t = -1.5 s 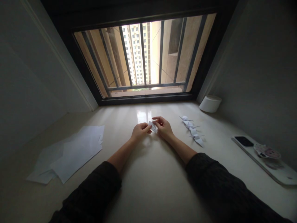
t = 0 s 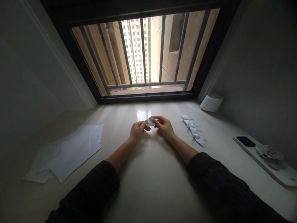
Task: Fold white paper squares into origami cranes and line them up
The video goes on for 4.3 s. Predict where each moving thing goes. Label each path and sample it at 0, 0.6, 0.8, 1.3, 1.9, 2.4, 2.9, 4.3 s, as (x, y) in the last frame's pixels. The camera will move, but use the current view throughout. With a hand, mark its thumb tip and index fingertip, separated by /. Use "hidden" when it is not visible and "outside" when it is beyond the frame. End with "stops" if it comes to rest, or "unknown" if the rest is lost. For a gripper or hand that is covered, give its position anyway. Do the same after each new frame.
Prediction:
left hand: (148, 120)/(151, 126) (144, 118)/(147, 125) (143, 118)/(148, 123) (149, 122)/(146, 115) (150, 123)/(147, 117) (152, 126)/(152, 123) (153, 127)/(151, 123) (151, 124)/(148, 116)
right hand: (153, 120)/(152, 118) (150, 126)/(150, 119) (154, 122)/(151, 122) (150, 125)/(150, 124) (155, 120)/(155, 120) (153, 125)/(150, 121) (155, 123)/(152, 121) (155, 121)/(154, 119)

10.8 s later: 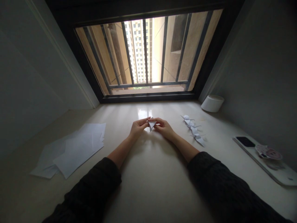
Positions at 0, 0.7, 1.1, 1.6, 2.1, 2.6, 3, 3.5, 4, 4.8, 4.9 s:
left hand: (151, 123)/(151, 118) (150, 123)/(150, 118) (151, 122)/(151, 119) (151, 122)/(150, 118) (152, 123)/(153, 124) (150, 121)/(151, 122) (148, 120)/(149, 121) (144, 117)/(146, 118) (143, 116)/(146, 116) (144, 117)/(146, 118) (143, 116)/(146, 118)
right hand: (153, 126)/(149, 121) (154, 124)/(154, 120) (154, 123)/(154, 120) (154, 120)/(154, 117) (153, 122)/(152, 119) (153, 121)/(153, 115) (151, 122)/(150, 125) (150, 124)/(151, 128) (151, 122)/(151, 126) (149, 125)/(149, 128) (149, 124)/(149, 127)

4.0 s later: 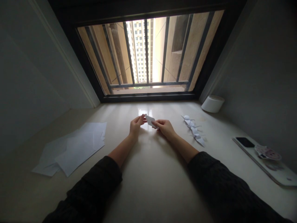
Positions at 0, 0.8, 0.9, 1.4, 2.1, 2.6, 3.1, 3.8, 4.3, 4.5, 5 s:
left hand: (144, 116)/(146, 115) (145, 116)/(147, 118) (144, 116)/(146, 118) (151, 120)/(151, 122) (139, 113)/(142, 114) (145, 116)/(146, 120) (150, 120)/(151, 123) (145, 117)/(147, 121) (149, 118)/(152, 123) (147, 117)/(150, 120) (148, 117)/(149, 121)
right hand: (152, 122)/(152, 126) (150, 124)/(150, 127) (150, 124)/(149, 127) (150, 123)/(149, 125) (152, 122)/(151, 125) (149, 124)/(148, 126) (151, 122)/(150, 125) (149, 125)/(149, 128) (154, 121)/(152, 118) (150, 125)/(149, 119) (152, 123)/(152, 120)

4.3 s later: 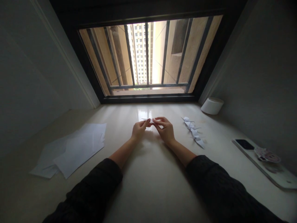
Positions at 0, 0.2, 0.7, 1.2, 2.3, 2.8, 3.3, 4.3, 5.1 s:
left hand: (149, 120)/(152, 124) (148, 119)/(150, 122) (148, 119)/(150, 122) (148, 119)/(149, 123) (145, 118)/(147, 122) (148, 119)/(148, 115) (148, 120)/(146, 114) (150, 121)/(149, 115) (150, 121)/(152, 121)
right hand: (154, 123)/(152, 119) (150, 126)/(149, 121) (152, 125)/(152, 122) (155, 122)/(154, 118) (151, 127)/(151, 122) (153, 123)/(153, 123) (151, 126)/(152, 125) (156, 122)/(156, 122) (154, 125)/(154, 125)

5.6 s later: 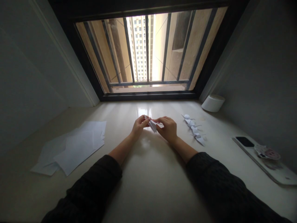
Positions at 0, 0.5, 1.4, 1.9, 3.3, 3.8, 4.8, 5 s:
white folded origami paper: (152, 125) (154, 121) (149, 116) (148, 117) (149, 117) (152, 118) (154, 118) (154, 119)
left hand: (150, 119)/(150, 120) (151, 120)/(151, 115) (153, 122)/(152, 116) (151, 121)/(152, 117) (149, 118)/(147, 112) (151, 121)/(151, 115) (155, 125)/(153, 115) (154, 124)/(155, 119)
right hand: (155, 123)/(154, 122) (157, 120)/(155, 118) (158, 121)/(153, 116) (155, 122)/(154, 115) (154, 121)/(152, 116) (153, 122)/(153, 116) stops

